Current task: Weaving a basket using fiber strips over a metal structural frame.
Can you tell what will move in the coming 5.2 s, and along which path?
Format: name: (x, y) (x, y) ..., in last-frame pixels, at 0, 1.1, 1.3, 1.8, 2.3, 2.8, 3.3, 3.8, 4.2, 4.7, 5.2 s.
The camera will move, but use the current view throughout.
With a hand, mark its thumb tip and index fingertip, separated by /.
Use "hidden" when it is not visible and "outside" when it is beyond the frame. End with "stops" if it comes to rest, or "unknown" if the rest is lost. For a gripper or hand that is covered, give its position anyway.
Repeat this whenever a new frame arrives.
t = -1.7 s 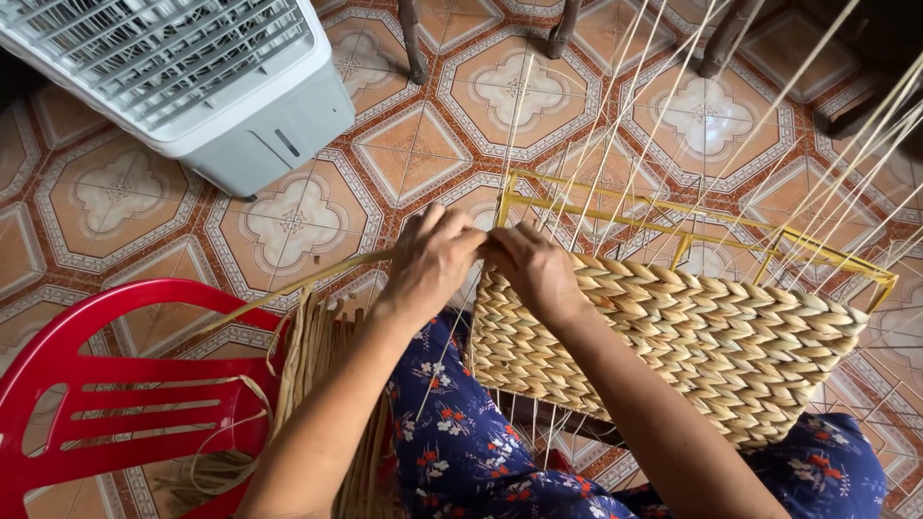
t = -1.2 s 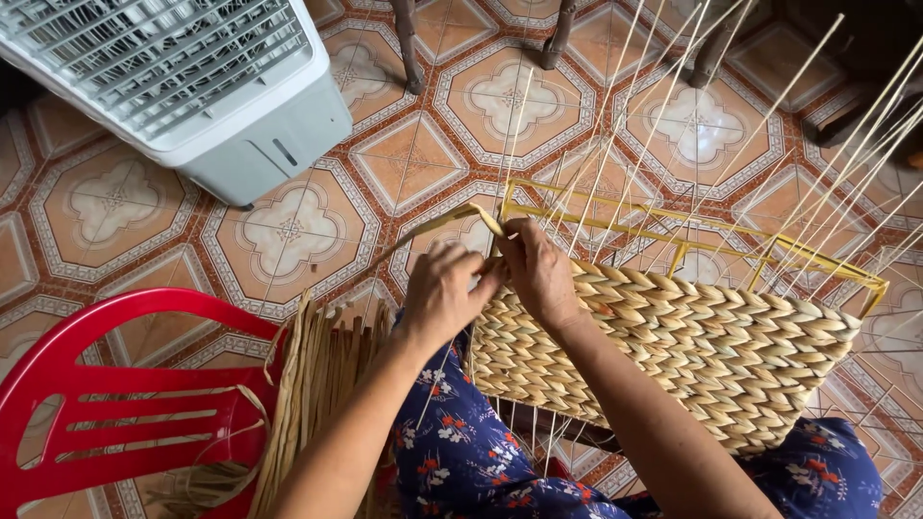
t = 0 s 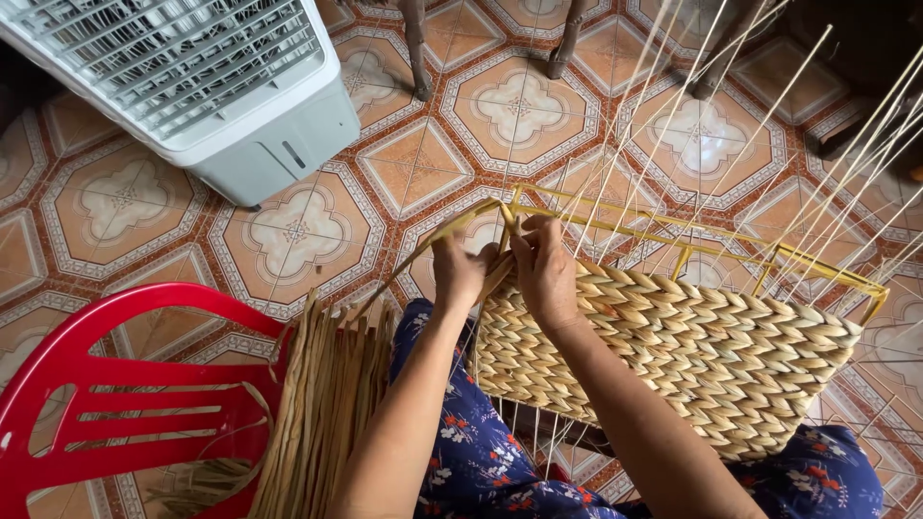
long dried fiber strip: (433, 238) (600, 210) (532, 213) (472, 213) (432, 215) (409, 233) (388, 193) (350, 205) (389, 289) (445, 341) (447, 338)
shorter dried fiber strip: hidden (481, 283) (481, 283) (481, 283) (481, 283) (481, 283) (464, 267) (431, 258) hidden hidden hidden
left hand: (475, 261)/(463, 233) (484, 238)/(489, 221) (447, 210)/(450, 215) (431, 217)/(436, 219) (381, 217)/(372, 202) (420, 262)/(430, 289) (497, 276)/(482, 257) (480, 242)/(487, 239) (493, 242)/(498, 237) (506, 245)/(512, 237) (507, 242)/(506, 228)
right hand: (518, 237)/(531, 226) (561, 308)/(548, 291) (551, 307)/(535, 302) (518, 257)/(504, 252) (490, 221)/(483, 224) (473, 244)/(494, 229) (483, 236)/(486, 231) (474, 221)/(490, 225) (481, 239)/(485, 224) (537, 229)/(527, 215) (510, 233)/(518, 236)

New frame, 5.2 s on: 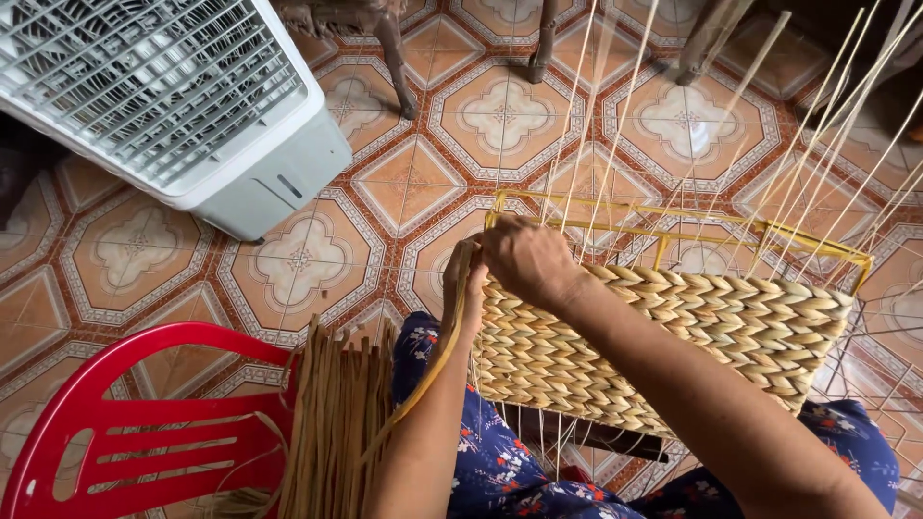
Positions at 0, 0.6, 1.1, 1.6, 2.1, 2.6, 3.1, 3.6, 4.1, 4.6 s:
long dried fiber strip: (440, 353) (446, 339) (504, 390) (592, 306) (519, 360) (544, 347) (538, 360) (560, 352) (562, 358) (629, 207)
shorter dried fiber strip: hidden (500, 313) (532, 389) (569, 349) (607, 308) (587, 251) (589, 224) (588, 308) (546, 263) (538, 259)
left hand: (489, 253)/(487, 239) (471, 247)/(477, 255) (471, 262)/(484, 239) (490, 253)/(502, 236) (494, 243)/(495, 238) (491, 245)/(492, 239) (494, 235)/(492, 237) (514, 250)/(527, 235) (499, 234)/(506, 240) (516, 240)/(509, 240)
right hand: (488, 245)/(496, 246) (521, 392)/(537, 378) (506, 312)/(488, 280) (538, 266)/(530, 255) (519, 286)/(507, 275) (510, 235)/(515, 222) (529, 224)/(527, 222) (552, 258)/(567, 235) (569, 283)/(584, 273) (557, 249)/(549, 233)

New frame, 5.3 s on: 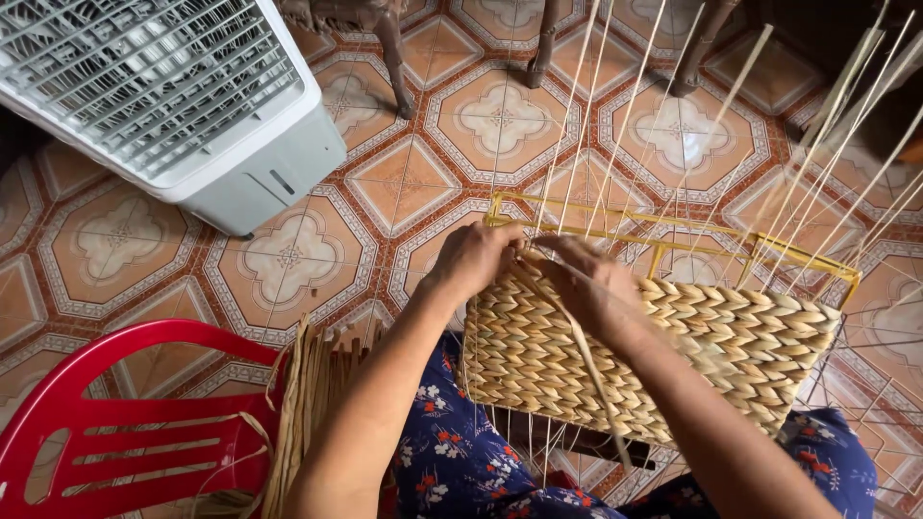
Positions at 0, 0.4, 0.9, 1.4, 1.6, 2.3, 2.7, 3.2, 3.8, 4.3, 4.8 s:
long dried fiber strip: (635, 310) (570, 274) (616, 293) (539, 270) (561, 316) (561, 362) (572, 354) (673, 269) (671, 207) (578, 268) (587, 269)
shorter dried fiber strip: (584, 353) (580, 342) (540, 310) (661, 215) (576, 299) (579, 273) (611, 279) (575, 269) (580, 328) (600, 354) (605, 355)
left hand: (504, 243)/(516, 244) (526, 235)/(527, 247) (518, 243)/(513, 234) (516, 255)/(516, 238) (514, 241)/(521, 242) (537, 246)/(542, 246) (527, 246)/(529, 224) (547, 259)/(547, 247) (546, 244)/(548, 240) (554, 242)/(556, 248) (558, 267)/(555, 222)
right hand: (536, 262)/(535, 244) (583, 285)/(600, 282) (550, 326)/(561, 315) (534, 263)/(545, 249) (539, 237)/(541, 231) (600, 277)/(619, 275) (565, 324)/(550, 297) (600, 253)/(589, 237) (589, 260)/(571, 261) (596, 270)/(615, 272) (598, 276)/(603, 264)

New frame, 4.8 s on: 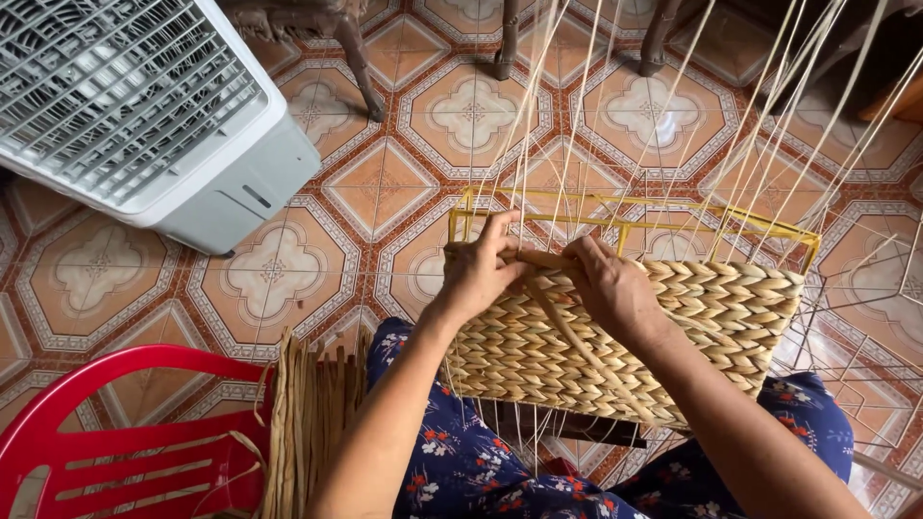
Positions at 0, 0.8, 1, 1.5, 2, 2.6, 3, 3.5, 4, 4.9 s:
long dried fiber strip: (555, 262) (567, 337) (550, 313) (572, 220) (691, 199) (601, 274) (613, 273) (558, 269) (616, 334) (593, 274)
shorter dried fiber strip: (580, 346) (551, 263) (611, 277) (663, 284) (606, 341) (589, 333) (582, 291) (601, 260) (583, 254) (625, 330)
left hand: (528, 263)/(520, 218) (517, 241)/(525, 237) (516, 237)/(522, 233) (524, 246)/(516, 252) (535, 250)/(531, 254) (520, 227)/(521, 219) (548, 248)/(545, 244) (541, 249)/(545, 244) (553, 249)/(560, 253) (561, 277)/(566, 231)
right hand: (567, 268)/(571, 256) (567, 264)/(581, 256) (548, 318)/(563, 301) (562, 253)/(554, 242) (573, 251)/(553, 249) (646, 294)/(676, 310) (596, 303)/(598, 294) (567, 256)/(571, 235) (580, 256)/(588, 246) (610, 315)/(597, 301)

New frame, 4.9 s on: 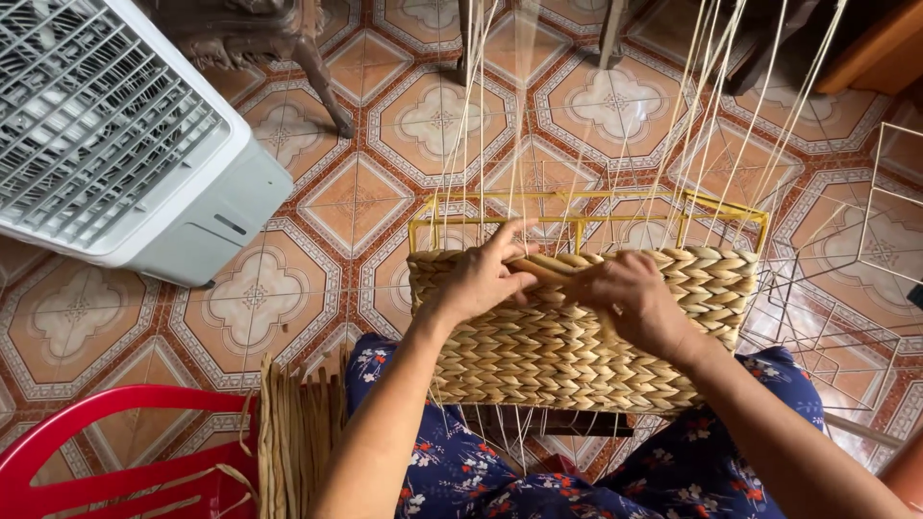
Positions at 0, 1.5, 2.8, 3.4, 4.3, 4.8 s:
long dried fiber strip: (562, 268) (568, 289) (572, 231) (568, 242) (590, 280) (600, 290)
shorter dried fiber strip: (598, 320) (577, 255) hidden hidden hidden hidden
left hand: (532, 273)/(534, 228) (538, 251)/(534, 211) (557, 239)/(549, 230) (554, 240)/(551, 236) (405, 266)/(420, 272) (401, 275)/(415, 277)
right hand: (583, 307)/(569, 294) (586, 301)/(602, 285) (579, 235)/(577, 227) (583, 239)/(584, 232) (627, 246)/(625, 238) (701, 262)/(700, 249)

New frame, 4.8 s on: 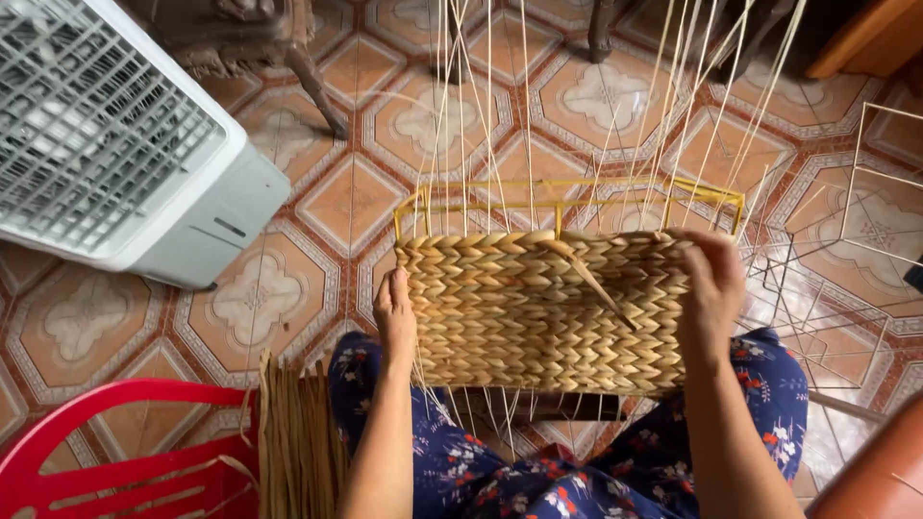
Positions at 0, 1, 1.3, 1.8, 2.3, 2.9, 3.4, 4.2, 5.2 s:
woven basket on yellow metal frame: (562, 291) (569, 324) (565, 324) (571, 321) (589, 302) (592, 305) (560, 318) (568, 314) (568, 315)
long dried fiber strip: (591, 281) (600, 319) (598, 314) (600, 315) (624, 298) (631, 306) (579, 302) (605, 314) (602, 316)
dried fiber strip: hidden hidden hidden hidden hidden (300, 435) (475, 357) (566, 278) (750, 401)
left hand: (397, 273)/(411, 274) (396, 323)/(414, 320) (396, 321)/(412, 318) (399, 314)/(412, 310) (373, 327)/(367, 317) (308, 408)/(305, 407) (475, 361)/(477, 365) (555, 257)/(550, 263) (553, 257)/(554, 263)
right hand: (687, 249)/(686, 237) (733, 324)/(718, 318) (726, 318)/(714, 313) (727, 322)/(716, 319) (731, 315)/(719, 319) (742, 321)/(728, 319) (615, 352)/(605, 320) (802, 346)/(800, 328) (614, 255)/(609, 255)

